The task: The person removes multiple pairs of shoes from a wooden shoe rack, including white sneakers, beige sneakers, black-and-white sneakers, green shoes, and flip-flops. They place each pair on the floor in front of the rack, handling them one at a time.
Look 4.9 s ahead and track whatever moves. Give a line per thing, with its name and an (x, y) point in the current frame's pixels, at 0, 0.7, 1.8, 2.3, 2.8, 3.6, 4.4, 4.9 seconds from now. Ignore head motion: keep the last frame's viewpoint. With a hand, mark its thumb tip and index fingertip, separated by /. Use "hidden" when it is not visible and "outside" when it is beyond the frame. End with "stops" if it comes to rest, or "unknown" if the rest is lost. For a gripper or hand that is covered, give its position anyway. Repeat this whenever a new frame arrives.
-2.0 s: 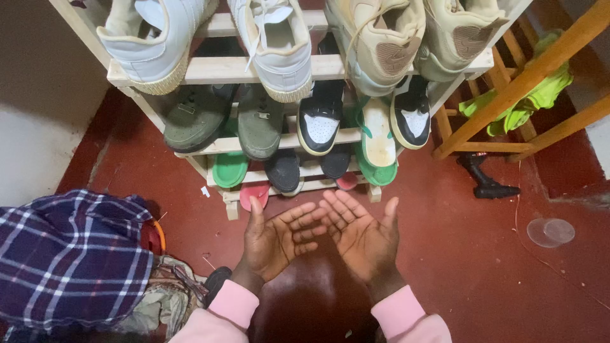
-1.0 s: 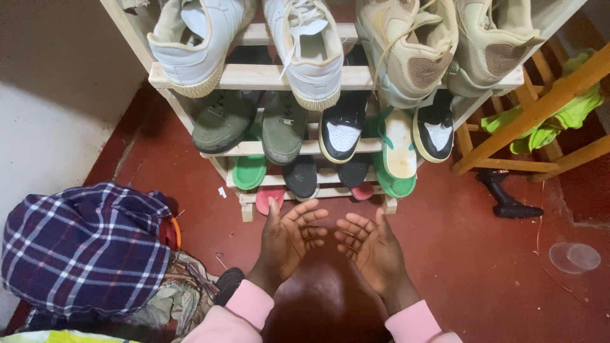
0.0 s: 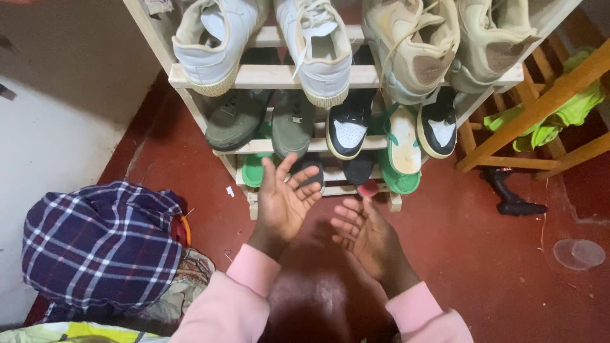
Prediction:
white sneaker: (317, 46) (317, 46) (308, 42) (321, 52) (319, 73) (346, 146) (439, 166) (479, 165)
left hand: (262, 162)/(295, 155) (280, 77)/(289, 62) (285, 85)/(297, 71) (352, 127)/(318, 96) (362, 145)/(331, 125) (399, 178)/(373, 170) (476, 213)/(446, 189) (477, 210)/(461, 190)
right hand: (371, 199)/(347, 203) (343, 64)/(339, 72) (335, 86)/(328, 85) (367, 128)/(373, 101) (386, 149)/(385, 113) (425, 158)/(412, 140) (503, 210)/(497, 187) (502, 221)/(502, 208)

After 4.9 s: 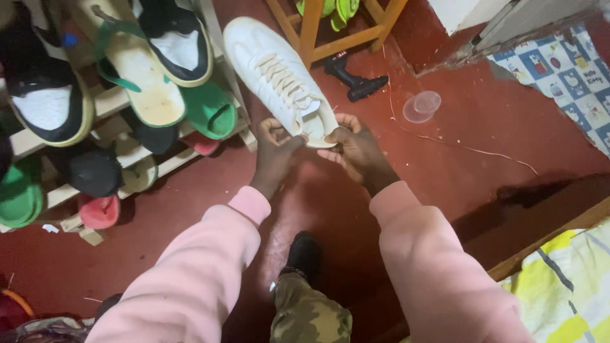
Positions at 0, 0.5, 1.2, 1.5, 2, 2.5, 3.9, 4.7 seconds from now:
white sneaker: (280, 82) (317, 102) (324, 122) (326, 133) (327, 142) (337, 135) (328, 160) (328, 160)
left hand: (304, 135)/(283, 119) (313, 143)/(302, 129) (316, 140)/(309, 142) (320, 145)/(324, 152) (321, 147)/(323, 154) (322, 146)/(329, 156) (163, 178)/(159, 160) (103, 192)/(109, 177)
right hand: (330, 135)/(330, 118) (332, 148)/(332, 138) (327, 156)/(326, 151) (323, 166)/(324, 161) (326, 170)/(332, 166) (326, 157)/(331, 154) (196, 145)/(201, 129) (169, 176)/(173, 165)

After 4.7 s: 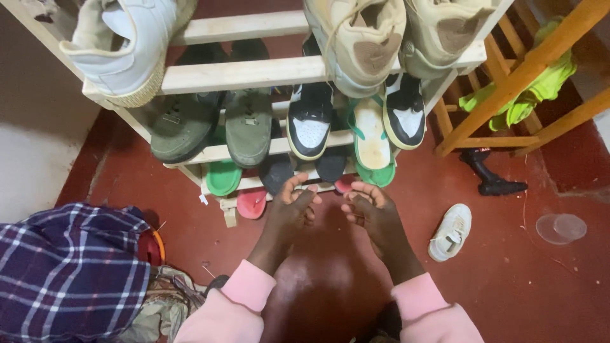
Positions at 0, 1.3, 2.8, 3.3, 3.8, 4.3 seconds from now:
white sneaker: (129, 46) (129, 46) (158, 54) (178, 61) (193, 78) (247, 94)
left hand: (312, 189)/(307, 177) (122, 122)/(145, 122) (141, 124)/(156, 123) (161, 132)/(162, 128) (173, 144)/(198, 147) (236, 164)/(250, 181)
right hand: (355, 195)/(352, 186) (204, 175)/(217, 123) (159, 91)/(180, 80) (177, 101)/(204, 113) (230, 144)/(241, 116) (309, 155)/(300, 133)

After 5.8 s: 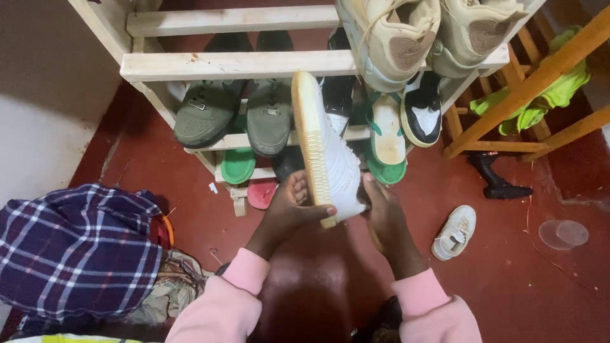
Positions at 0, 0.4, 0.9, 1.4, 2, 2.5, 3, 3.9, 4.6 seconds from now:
white sneaker: (326, 152) (322, 137) (325, 143) (324, 145) (344, 158) (375, 152) (418, 155) (456, 163) (429, 194)
left hand: (332, 211)/(318, 171) (332, 204)/(302, 170) (332, 203)/(301, 172) (332, 203)/(303, 174) (334, 221)/(326, 171) (343, 209)/(334, 179) (383, 190)/(374, 164) (421, 185)/(420, 176) (420, 207)/(402, 204)
right hand: (373, 179)/(349, 175) (360, 178)/(341, 169) (353, 180)/(338, 171) (353, 182)/(338, 175) (353, 210)/(345, 180) (353, 189)/(356, 180) (383, 180)/(387, 179) (429, 207)/(429, 196) (421, 212)/(418, 215)

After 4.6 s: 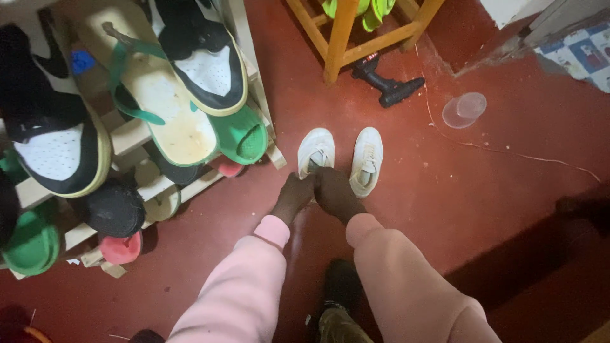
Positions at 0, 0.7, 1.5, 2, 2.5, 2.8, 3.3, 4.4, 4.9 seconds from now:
white sneaker: (316, 154) (328, 152) (306, 182) stops
left hand: (316, 173)/(300, 175) (320, 175)/(323, 171) (197, 229)/(208, 215) (71, 295)/(113, 265) (82, 283)/(107, 250) (79, 254)/(103, 217) outside outside (13, 266)/(57, 219)
right hand: (317, 179)/(316, 183) (323, 181)/(319, 173) (208, 212)/(209, 185) (141, 263)/(150, 219) (160, 258)/(167, 217) (131, 265)/(141, 222) (42, 177)/(66, 89) outside (36, 270)/(55, 246)

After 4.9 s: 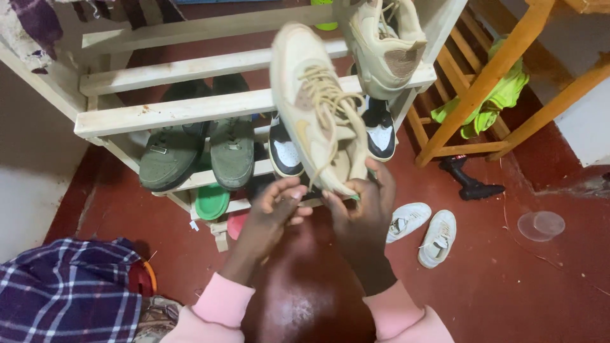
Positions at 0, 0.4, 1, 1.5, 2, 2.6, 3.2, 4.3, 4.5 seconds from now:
beige sneaker: (319, 110) (327, 121) (334, 129) (326, 127) (299, 127) (290, 134) (278, 139) (311, 140) (342, 148)
left hand: (296, 193)/(297, 182) (308, 213)/(311, 205) (308, 202)/(294, 173) (315, 197)/(309, 169) (309, 192)/(277, 165) (314, 189)/(268, 160) (285, 193)/(278, 170) (292, 198)/(293, 160) (319, 202)/(307, 163)
right hand: (327, 194)/(349, 186) (335, 204)/(355, 196) (360, 192)/(357, 183) (347, 192)/(339, 179) (320, 199)/(329, 187) (315, 210)/(336, 179) (302, 218)/(329, 173) (323, 194)/(338, 175) (341, 192)/(356, 174)

